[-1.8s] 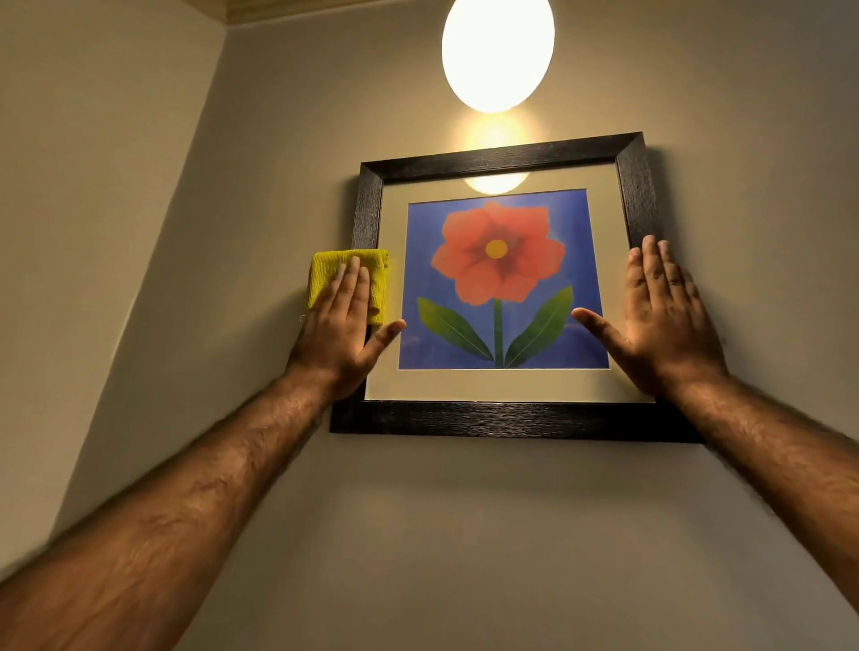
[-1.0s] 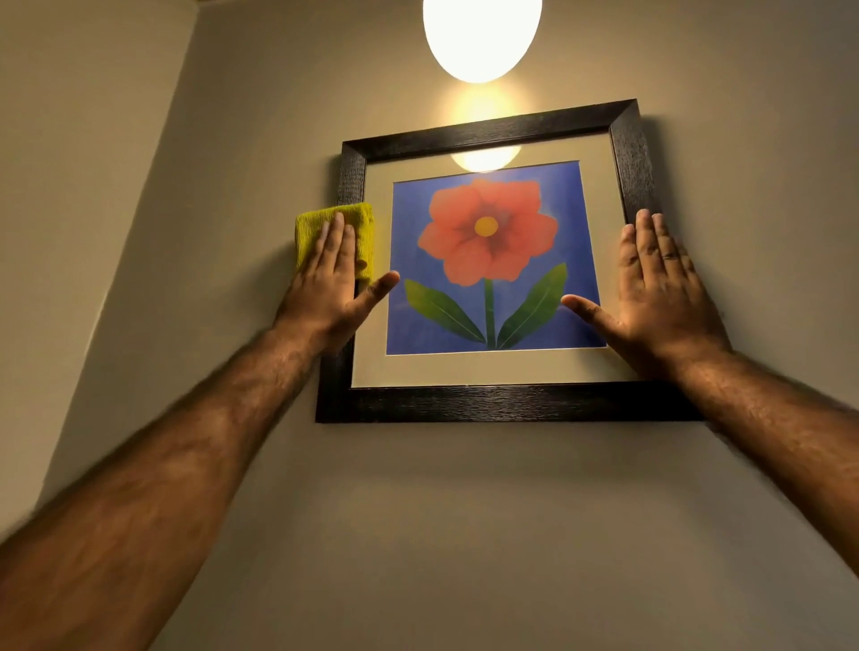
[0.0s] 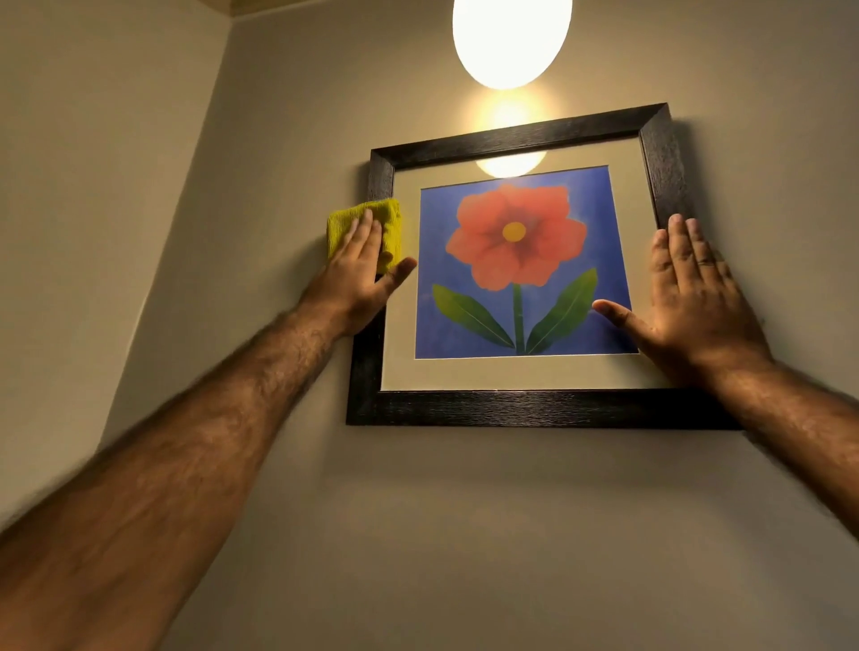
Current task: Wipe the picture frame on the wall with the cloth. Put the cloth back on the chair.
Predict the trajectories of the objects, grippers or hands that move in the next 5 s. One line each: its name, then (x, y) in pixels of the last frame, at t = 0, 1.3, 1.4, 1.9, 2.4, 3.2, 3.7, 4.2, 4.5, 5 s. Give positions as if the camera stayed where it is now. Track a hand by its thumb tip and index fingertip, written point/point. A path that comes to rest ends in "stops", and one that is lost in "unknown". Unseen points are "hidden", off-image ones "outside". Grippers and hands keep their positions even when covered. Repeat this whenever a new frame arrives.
folded yellow cloth: (364, 236) (363, 282) (358, 335) (367, 250) (363, 252) (355, 284) (290, 365) outside outside hidden
left hand: (411, 261)/(373, 221) (408, 323)/(369, 273) (404, 377)/(369, 316) (398, 244)/(371, 236) (364, 236)/(325, 208) (351, 263)/(327, 262) (276, 345)/(256, 335) outside unknown
right hand: (603, 302)/(672, 231) (603, 301)/(672, 232) (603, 302)/(672, 233) (603, 300)/(672, 231) (603, 301)/(672, 232) (593, 311)/(651, 242) (292, 359)/(321, 372) outside outside unknown

